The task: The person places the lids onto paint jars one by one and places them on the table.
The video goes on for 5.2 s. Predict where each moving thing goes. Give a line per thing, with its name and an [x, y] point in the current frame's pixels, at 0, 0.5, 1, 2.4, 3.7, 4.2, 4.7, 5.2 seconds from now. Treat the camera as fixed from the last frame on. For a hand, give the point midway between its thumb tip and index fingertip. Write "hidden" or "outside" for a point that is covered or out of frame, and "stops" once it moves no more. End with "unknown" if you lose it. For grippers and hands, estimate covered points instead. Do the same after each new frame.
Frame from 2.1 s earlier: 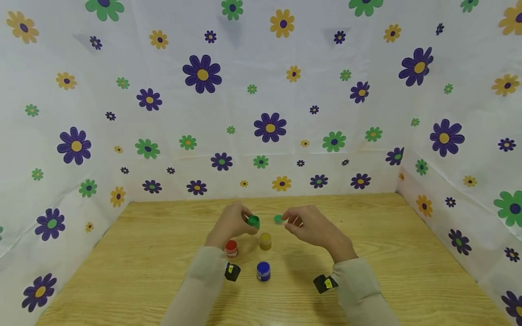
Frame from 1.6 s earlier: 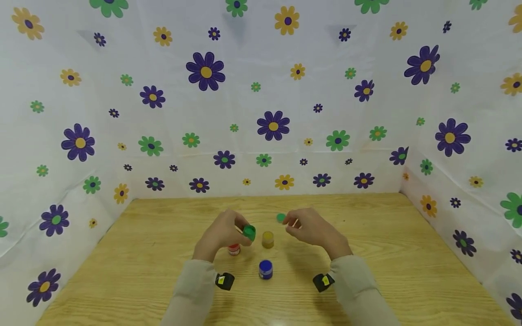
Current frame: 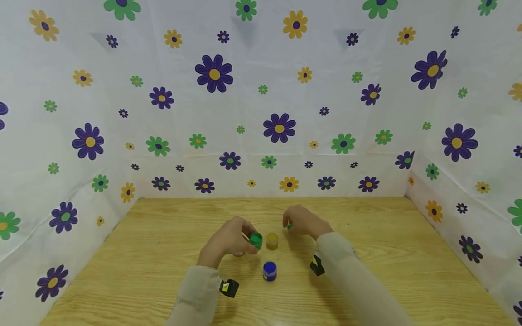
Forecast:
green paint jar: [255, 240] [259, 241] [266, 244] [272, 245] stops
green jar lid: [290, 225] [294, 235] [288, 239] [282, 237] [276, 243] stops
left hand: [251, 240] [255, 241] [261, 245] [266, 245] stops
right hand: [277, 225] [279, 235] [273, 238] [269, 237] [264, 240] stops

